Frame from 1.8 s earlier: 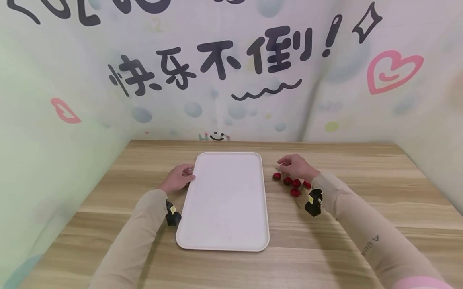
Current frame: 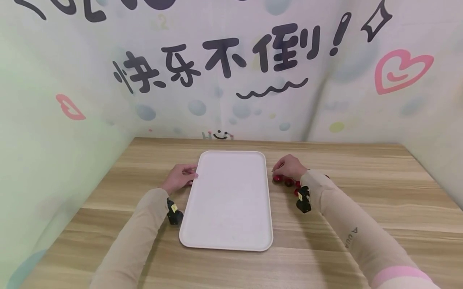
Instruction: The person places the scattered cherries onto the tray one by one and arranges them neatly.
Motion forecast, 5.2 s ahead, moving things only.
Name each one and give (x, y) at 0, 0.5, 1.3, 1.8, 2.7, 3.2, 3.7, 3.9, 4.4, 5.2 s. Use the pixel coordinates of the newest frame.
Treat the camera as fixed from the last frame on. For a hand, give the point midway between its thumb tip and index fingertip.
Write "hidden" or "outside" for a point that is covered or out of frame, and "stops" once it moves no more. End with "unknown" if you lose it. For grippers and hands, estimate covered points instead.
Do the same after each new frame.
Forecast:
red cherry: (278, 178) (279, 175) (226, 174) (212, 175) (207, 178) stops
right hand: (273, 173) (273, 166) (223, 163) (210, 165) (207, 171) (210, 168) (221, 156) (237, 156) (280, 152) (295, 164)

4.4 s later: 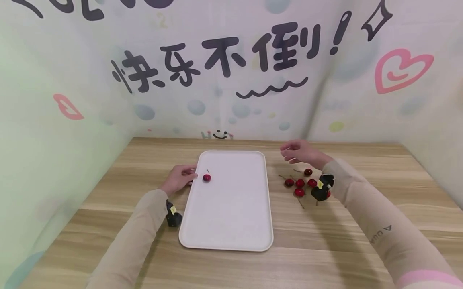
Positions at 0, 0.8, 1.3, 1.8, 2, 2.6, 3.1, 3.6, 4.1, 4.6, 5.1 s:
red cherry: (307, 172) (307, 172) (307, 172) (308, 174) (308, 175) (309, 175) (307, 177) (304, 174) (283, 174) (255, 178) (236, 179)
right hand: (280, 152) (294, 164) (294, 169) (294, 171) (294, 170) (296, 167) (298, 167) (298, 162) (276, 163) (248, 166) (229, 168)

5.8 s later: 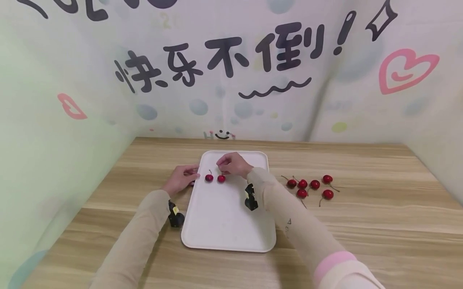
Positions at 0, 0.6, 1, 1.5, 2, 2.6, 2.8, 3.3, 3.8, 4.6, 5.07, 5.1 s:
right hand: (218, 167) (218, 168) (218, 169) (220, 169) (226, 161) (261, 154) (274, 156) (289, 168) (292, 176) stops

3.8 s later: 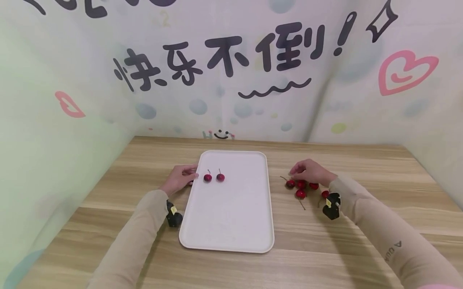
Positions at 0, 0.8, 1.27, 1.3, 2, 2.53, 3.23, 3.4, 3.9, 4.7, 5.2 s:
red cherry: (302, 185) (301, 185) (302, 184) (302, 184) (300, 182) (299, 183) (289, 179) (282, 178) (253, 178) (233, 178) (233, 178)
right hand: (290, 176) (289, 178) (289, 175) (289, 175) (290, 172) (290, 171) (283, 166) (276, 165) (250, 166) (229, 168) (230, 169)

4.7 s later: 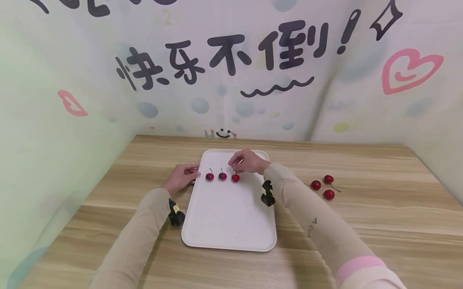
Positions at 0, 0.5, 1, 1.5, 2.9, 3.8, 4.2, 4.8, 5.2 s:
right hand: (231, 167) (232, 168) (233, 169) (233, 169) (278, 170) (291, 183) (288, 185) (287, 184) (286, 181)

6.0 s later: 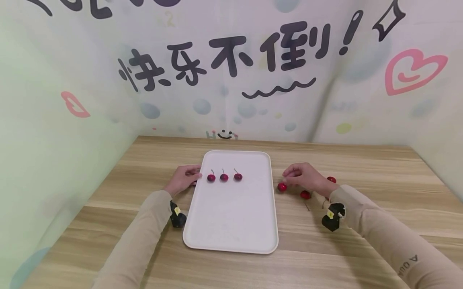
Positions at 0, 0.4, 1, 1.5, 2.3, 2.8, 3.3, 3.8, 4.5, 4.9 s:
red cherry: (282, 187) (277, 184) (260, 182) (256, 172) (251, 177) stops
right hand: (282, 178) (276, 174) (256, 171) (253, 163) (249, 170) (249, 172) (249, 172) (251, 168) (287, 162) (315, 167)

